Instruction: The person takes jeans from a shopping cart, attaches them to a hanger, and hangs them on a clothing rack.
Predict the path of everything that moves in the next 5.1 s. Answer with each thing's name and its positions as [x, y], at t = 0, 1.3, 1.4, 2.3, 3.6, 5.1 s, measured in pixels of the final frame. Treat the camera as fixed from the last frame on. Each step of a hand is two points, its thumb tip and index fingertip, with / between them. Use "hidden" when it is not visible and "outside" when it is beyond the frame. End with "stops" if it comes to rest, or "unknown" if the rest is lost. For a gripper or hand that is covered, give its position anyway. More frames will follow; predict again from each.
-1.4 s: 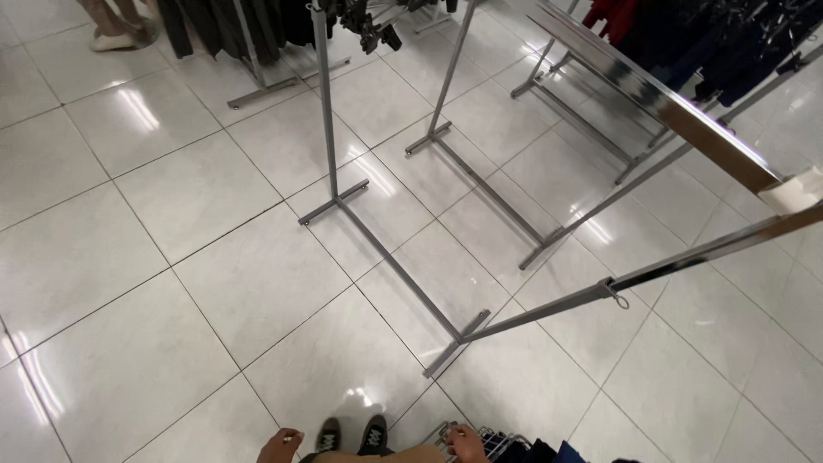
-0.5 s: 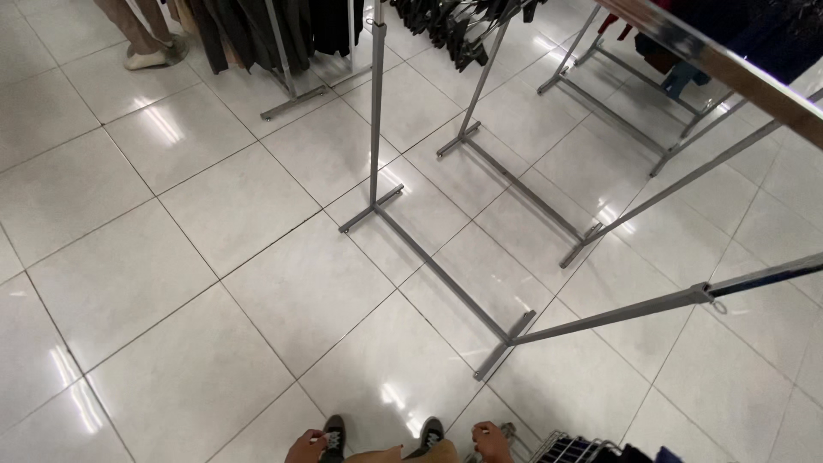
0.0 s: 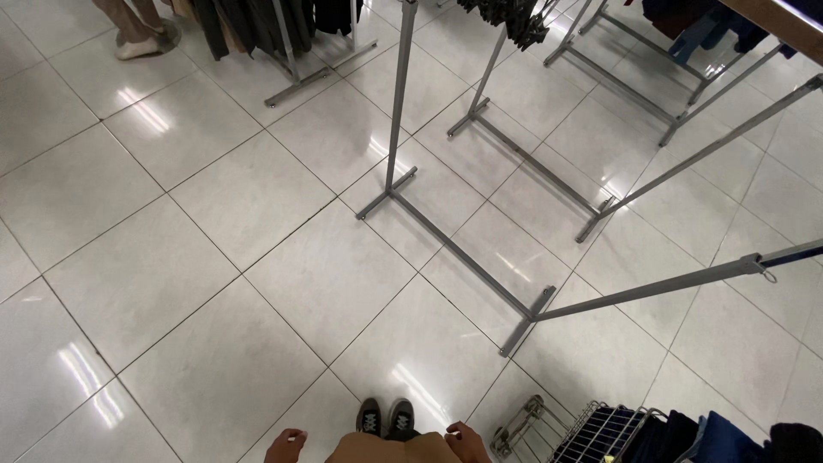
black and metal clip hanger: hidden hidden hidden hidden outside [558, 250]
left hand: [308, 427]/[305, 433] [337, 201]/[332, 207] [372, 156]/[366, 157] [407, 376]/[403, 355] [508, 119]/[518, 110] [555, 233]/[568, 216]
right hand: [446, 432]/[446, 433] [542, 257]/[543, 260] [550, 203]/[552, 207] [419, 414]/[418, 420] [569, 11]/[557, 37] [556, 265]/[548, 279]

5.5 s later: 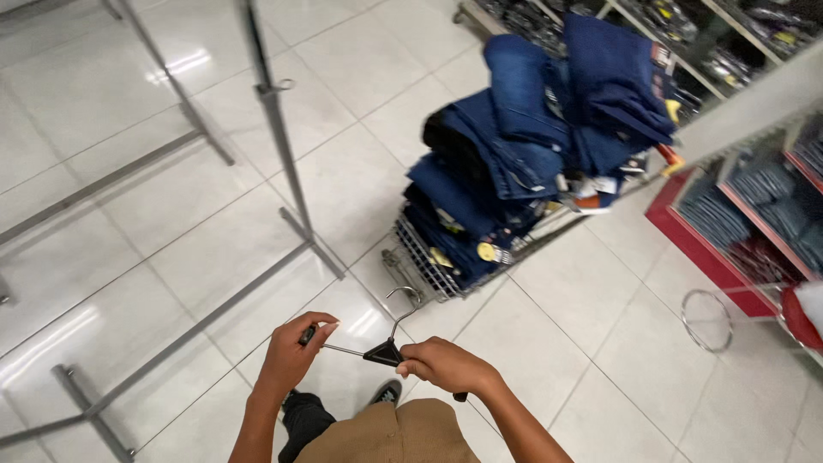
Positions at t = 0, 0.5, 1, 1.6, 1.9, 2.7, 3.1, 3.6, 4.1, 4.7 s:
black and metal clip hanger: [383, 355] [527, 324] [627, 213] [575, 144] [526, 125] [549, 83] [557, 79] [552, 94] stops
dark navy jeans with yellow tag: [615, 75] [615, 75] [615, 75] [615, 75] [615, 75] [626, 71] [716, 20] [609, 210] [602, 294] [595, 343]
left hand: [332, 325]/[337, 325] [478, 269]/[478, 285] [567, 170]/[570, 185] [539, 183]/[537, 183] [525, 168]/[518, 174] [545, 113]/[536, 109] [556, 118]/[537, 110] [616, 147]/[588, 134] [562, 252]/[536, 241] [562, 358]/[539, 346]
right hand: [398, 365]/[423, 371] [569, 373]/[574, 372] [686, 223]/[681, 227] [629, 100]/[627, 78] [612, 143]/[612, 61] [682, 80]/[675, 64] [784, 42]/[769, 28] [712, 201]/[709, 207] [703, 240]/[660, 204] [662, 308]/[645, 286]

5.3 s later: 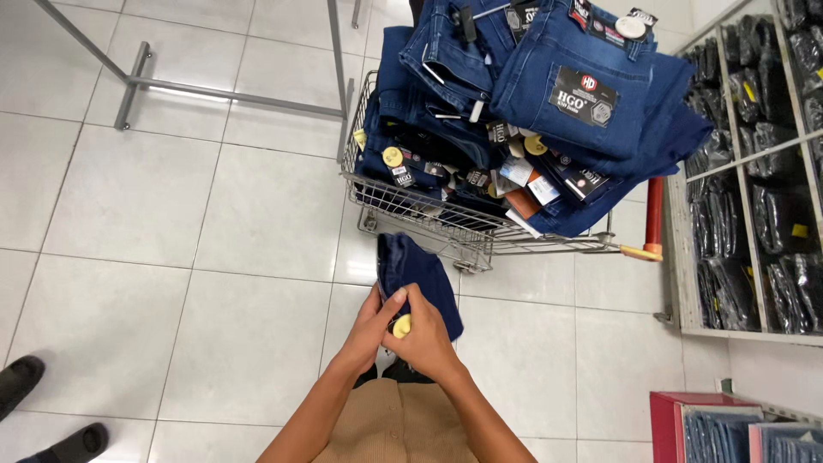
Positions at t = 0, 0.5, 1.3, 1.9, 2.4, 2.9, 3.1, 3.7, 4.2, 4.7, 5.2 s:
dark navy jeans with yellow tag: [418, 289] [461, 315] [465, 260] [423, 252] [412, 249] [372, 261] [361, 277] [390, 296] [441, 243] [447, 259] [407, 244]
left hand: [400, 293]/[398, 270] [436, 314]/[426, 280] [448, 253]/[441, 235] [363, 230]/[377, 211] [324, 223]/[346, 211] [358, 188]/[380, 179] [404, 216]/[424, 217] [422, 269]/[433, 276] [364, 272]/[345, 229] [378, 229]/[381, 187] [321, 236]/[319, 226]
right hand: [382, 329]/[395, 301] [484, 302]/[482, 304] [450, 318]/[464, 243] [480, 239]/[487, 234] [482, 258]/[460, 244] [362, 319]/[346, 306] [338, 309]/[323, 296] [424, 253]/[412, 238] [461, 216]/[470, 183] [513, 269]/[511, 240] [479, 252]/[495, 240]

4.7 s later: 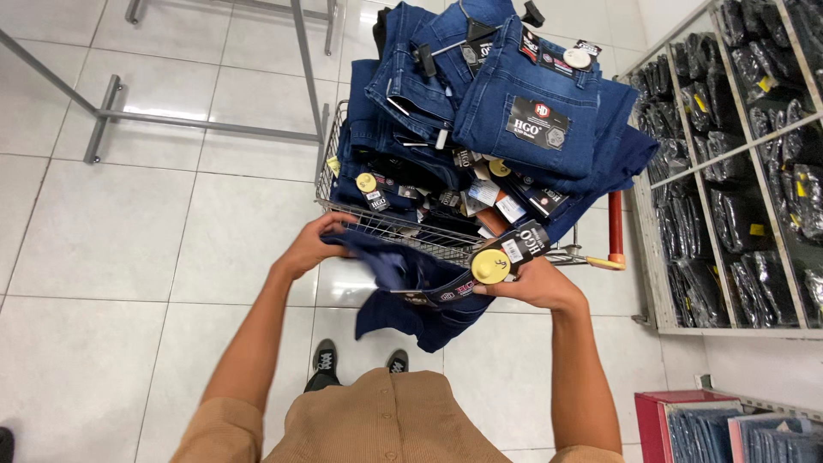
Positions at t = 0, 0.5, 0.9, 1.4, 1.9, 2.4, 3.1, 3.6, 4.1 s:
dark navy jeans with yellow tag: [418, 286] [382, 272] [366, 276] [370, 281] [364, 266] [361, 262] [334, 260] [333, 266] [331, 282]
left hand: [354, 257]/[355, 216] [297, 267]/[295, 257] [285, 289]/[284, 284] [285, 274]/[290, 267] [286, 256]/[291, 252] [293, 251]/[298, 247] [304, 255]/[312, 252] [303, 271]/[309, 269] [313, 288]/[300, 295]
right hand: [483, 291]/[479, 263] [452, 274]/[467, 262] [449, 287]/[454, 278] [456, 275]/[459, 247] [454, 267]/[499, 219] [441, 265]/[483, 240] [426, 290]/[427, 289] [427, 283]/[431, 240] [406, 264]/[391, 241]

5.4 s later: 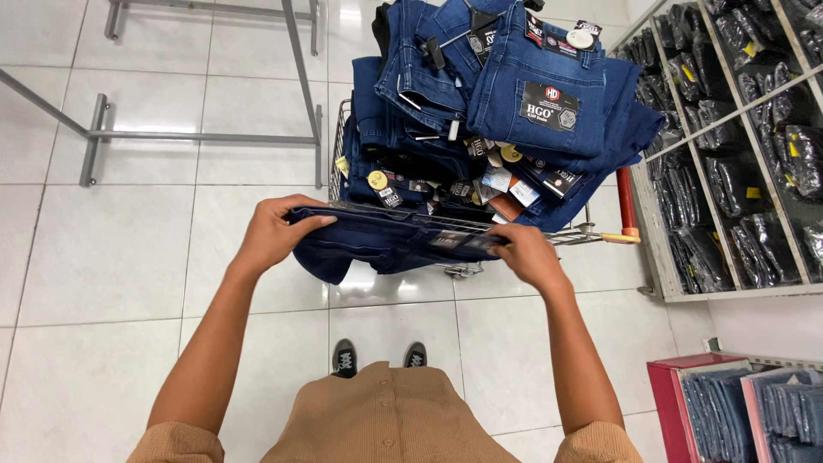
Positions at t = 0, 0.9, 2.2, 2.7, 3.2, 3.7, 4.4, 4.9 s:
black and metal clip hanger: [482, 23] [482, 23] [484, 11] outside outside [445, 125] [436, 131] [423, 148]
dark navy jeans with yellow tag: [388, 240] [393, 167] [435, 134] [435, 136] [425, 138] [404, 148] [404, 154] [398, 156]
left hand: [334, 222]/[334, 208] [382, 124]/[392, 116] [423, 69]/[419, 59] [423, 69]/[415, 69] [409, 78]/[400, 77] [398, 103]/[400, 94] [399, 119]/[396, 106] [380, 116]/[376, 96]
right hand: [495, 251]/[486, 238] [481, 136]/[469, 118] [439, 54]/[425, 35] outside outside [418, 108]/[421, 88] [408, 120]/[406, 100] [400, 148]/[398, 134]

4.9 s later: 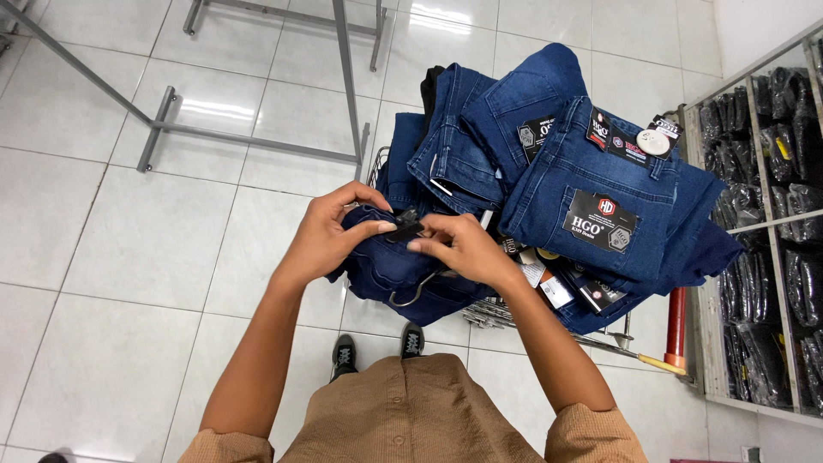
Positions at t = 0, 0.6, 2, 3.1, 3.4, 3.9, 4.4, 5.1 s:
black and metal clip hanger: [437, 253] [418, 256] [345, 221] [370, 211] [356, 234] [332, 249] [330, 266] [368, 254]
dark navy jeans with yellow tag: [401, 274] [384, 270] [286, 256] [301, 264] [303, 267] [280, 286] [297, 287] [351, 280]
left hand: [390, 227]/[390, 204] [361, 240]/[363, 205] [242, 221]/[233, 188] [276, 235]/[275, 206] [267, 243]/[270, 215] [251, 257]/[261, 232] [246, 244]/[260, 219] [297, 287]/[293, 251]
right hand: [412, 250]/[413, 231] [440, 253]/[446, 228] [442, 250]/[453, 222] [417, 214]/[415, 205] [361, 244]/[353, 189] [345, 259]/[344, 236] [352, 304]/[368, 293] [336, 282]/[351, 302]

